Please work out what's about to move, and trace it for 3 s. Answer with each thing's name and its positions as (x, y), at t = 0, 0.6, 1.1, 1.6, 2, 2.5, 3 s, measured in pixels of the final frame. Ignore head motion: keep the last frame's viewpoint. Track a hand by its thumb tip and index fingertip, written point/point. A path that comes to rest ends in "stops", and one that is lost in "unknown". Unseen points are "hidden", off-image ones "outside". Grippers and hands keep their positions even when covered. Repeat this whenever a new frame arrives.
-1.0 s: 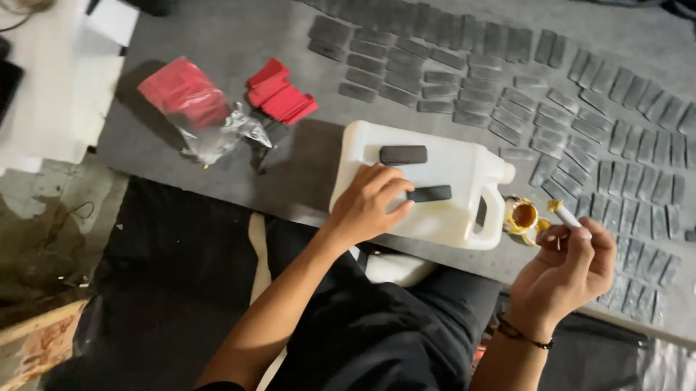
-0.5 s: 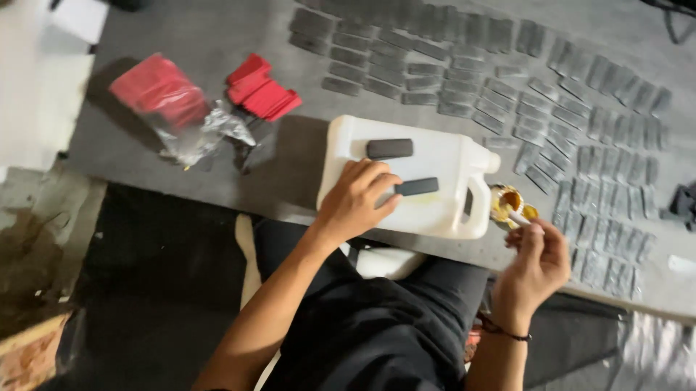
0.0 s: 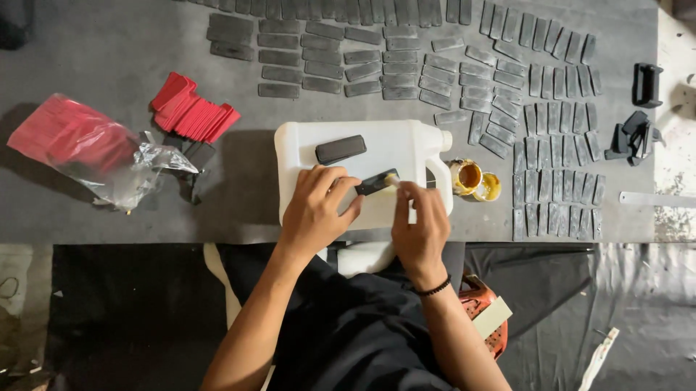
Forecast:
small white glue brush: (397, 184) (363, 187) (388, 176) (361, 190) (377, 185) (361, 197) (399, 176)
left hand: (364, 193)/(358, 184) (334, 190)/(349, 180) (324, 189)/(343, 180) stops
right hand: (402, 190)/(400, 182) (370, 196)/(364, 192) (397, 184)/(392, 179) (371, 196)/(363, 194) (388, 191)/(381, 189) (371, 204)/(364, 203) (410, 183)/(407, 182)

